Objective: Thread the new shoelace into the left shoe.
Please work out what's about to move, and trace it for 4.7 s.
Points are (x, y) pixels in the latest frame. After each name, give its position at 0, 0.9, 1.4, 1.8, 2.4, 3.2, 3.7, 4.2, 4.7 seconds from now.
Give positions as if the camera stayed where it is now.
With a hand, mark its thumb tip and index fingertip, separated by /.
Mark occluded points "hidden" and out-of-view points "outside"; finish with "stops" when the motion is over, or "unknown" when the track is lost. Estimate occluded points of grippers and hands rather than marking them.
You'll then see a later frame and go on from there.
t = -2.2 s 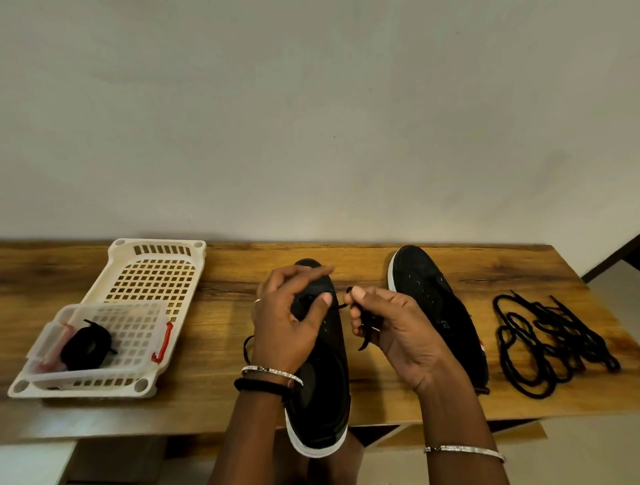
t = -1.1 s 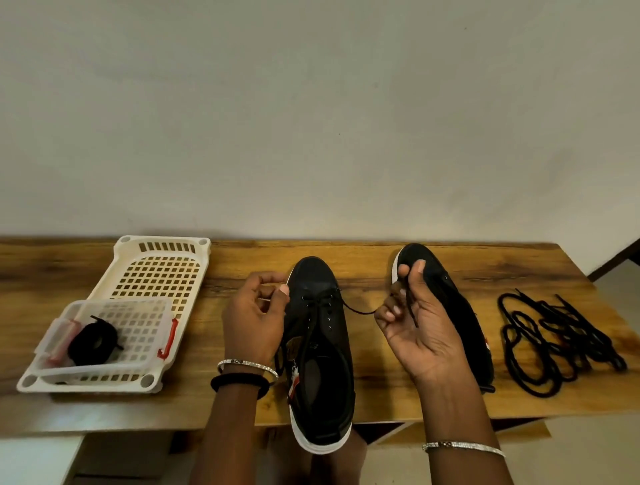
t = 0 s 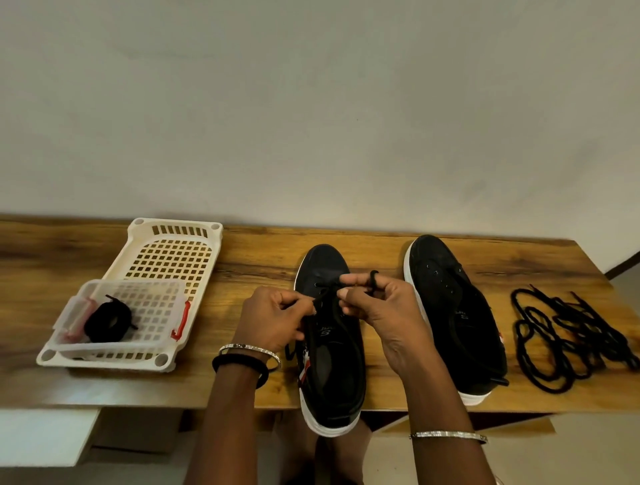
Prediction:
flat black shoelace: (340, 288) (322, 299) (309, 298) (290, 323) (280, 324) (295, 316) (310, 305) (308, 303) (295, 322)
left hand: (309, 303)/(316, 307) (308, 294)/(314, 300) (277, 278)/(288, 286) (292, 274)/(291, 283) (252, 262)/(252, 285) (292, 279)/(293, 295) (311, 306)/(300, 303) (304, 294)/(303, 303) (297, 280)/(301, 302)
right hand: (343, 295)/(343, 284) (325, 307)/(327, 305) (325, 315)/(331, 312) (328, 313)/(329, 282) (324, 318)/(341, 273) (325, 323)/(339, 275) (322, 326)/(336, 274) (322, 329)/(335, 279) (328, 320)/(337, 281)

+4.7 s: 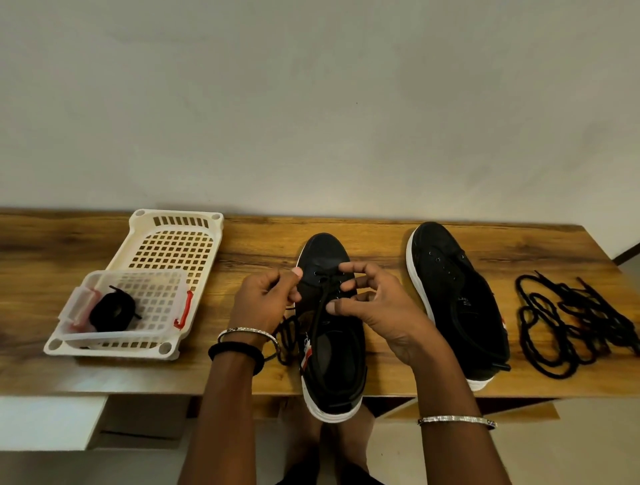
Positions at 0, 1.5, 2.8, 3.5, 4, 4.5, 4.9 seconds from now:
flat black shoelace: (296, 310) (325, 283) (332, 283) (330, 284) (341, 283) stops
left hand: (298, 268)/(302, 290) (260, 259)/(258, 254) (329, 263)/(337, 263) (323, 277)/(322, 279) (336, 277)/(336, 279) stops
right hand: (328, 307)/(338, 269) (381, 250)/(367, 267) (335, 279)/(333, 273) (332, 320)/(344, 296) (349, 292)/(346, 285) (346, 286)/(345, 283) (349, 278)/(344, 277)

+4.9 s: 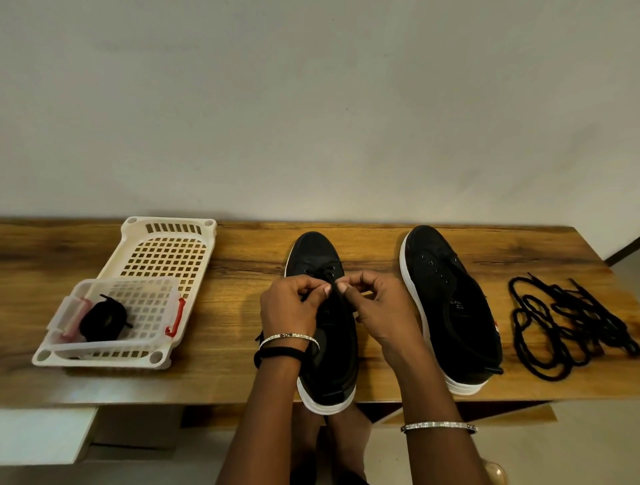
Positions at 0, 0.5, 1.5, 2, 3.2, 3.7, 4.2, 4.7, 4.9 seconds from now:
flat black shoelace: (333, 284) (346, 280) (359, 297) (354, 284) (324, 284) (322, 283) (319, 282) (303, 284) (302, 275)
left hand: (328, 285)/(329, 284) (343, 301)/(324, 263) (340, 304)/(302, 267) (338, 300)/(305, 269) (295, 283)/(300, 289) (280, 278)/(296, 286) (292, 269)/(300, 293) (314, 256)/(329, 257) (292, 247)/(303, 247)
right hand: (341, 283)/(336, 282) (383, 265)/(361, 264) (408, 245)/(418, 272) (360, 285)/(360, 293) (342, 287)/(339, 295) (346, 288)/(343, 296) (353, 274)/(359, 296) (302, 284)/(295, 282) (317, 269)/(306, 288)

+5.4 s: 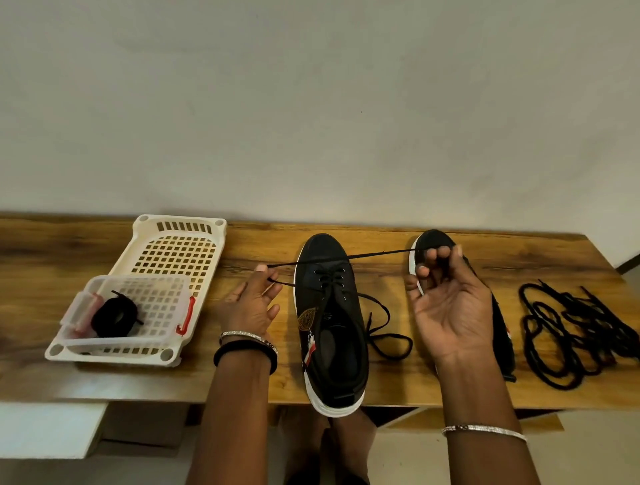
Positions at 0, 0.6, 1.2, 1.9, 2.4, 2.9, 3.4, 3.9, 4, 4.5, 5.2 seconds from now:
flat black shoelace: (328, 268) (329, 279) (334, 284) (336, 284) (339, 293) (344, 293) (345, 290) (360, 289) (362, 287) (363, 299) (379, 312)
left hand: (268, 266)/(271, 269) (317, 257)/(330, 239) (332, 270)/(333, 273) (316, 266)/(317, 260) (332, 288)/(335, 283) (340, 294)/(341, 290) (345, 294)/(346, 292) (355, 302)/(341, 279) (355, 306)/(340, 270) (340, 300)/(339, 272) (337, 303)/(345, 277)
right hand: (450, 247)/(439, 250) (336, 284)/(333, 283) (341, 284)/(337, 276) (361, 278)/(363, 274) (342, 309)/(348, 298) (346, 302)/(353, 299) (345, 297)/(351, 299) (365, 279)/(358, 287) (383, 266)/(372, 270) (359, 294)/(359, 299) (395, 271)/(398, 278)

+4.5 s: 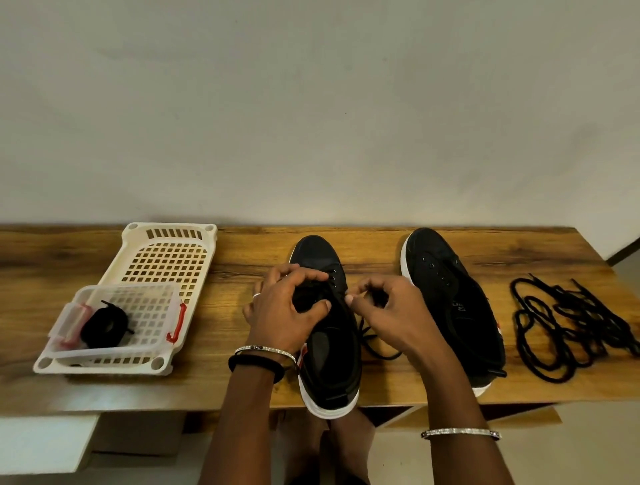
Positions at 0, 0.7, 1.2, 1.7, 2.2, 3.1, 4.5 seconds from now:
flat black shoelace: (352, 300) (368, 312) (364, 303) (359, 309) (357, 306) (368, 296) (356, 286)
left hand: (329, 301)/(327, 274) (327, 304)/(333, 279) (326, 305)/(334, 280) (335, 304)/(339, 276) (329, 300)/(333, 283) (325, 291)/(333, 284) (338, 272)/(339, 268)
right hand: (349, 294)/(348, 300) (383, 271)/(386, 277) (360, 289)/(361, 301) (355, 303)/(354, 292) (355, 309)/(357, 314) (370, 288)/(370, 299) (386, 245)/(377, 240)

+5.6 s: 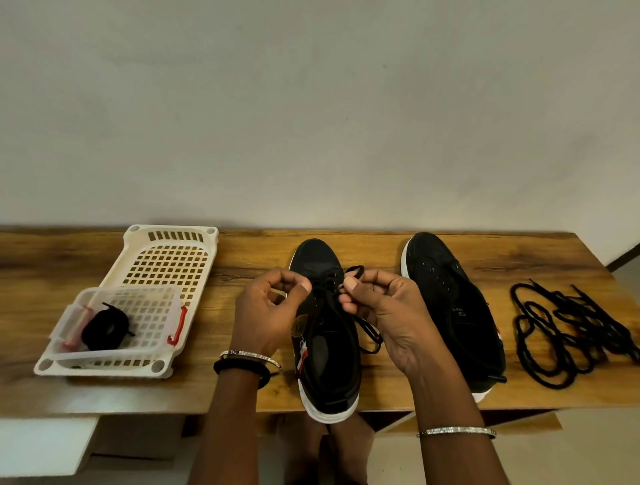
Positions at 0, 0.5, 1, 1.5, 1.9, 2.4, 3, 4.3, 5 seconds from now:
flat black shoelace: (346, 283) (334, 287) (321, 289) (317, 291) (315, 288) (300, 302) (286, 311) (307, 302) (319, 292)
left hand: (307, 281)/(307, 284) (315, 305)/(314, 303) (307, 304)/(310, 306) (308, 305)/(310, 304) (293, 293)/(299, 299) (282, 276)/(278, 294) (244, 254)/(245, 278) (308, 304)/(313, 297) (314, 303)/(313, 297)
right hand: (347, 284)/(345, 278) (334, 297)/(332, 288) (321, 299)/(320, 298) (317, 306)/(325, 310) (317, 311)/(317, 280) (321, 315)/(321, 259) (319, 313)/(329, 261) (320, 311)/(332, 287) (351, 302)/(349, 305)

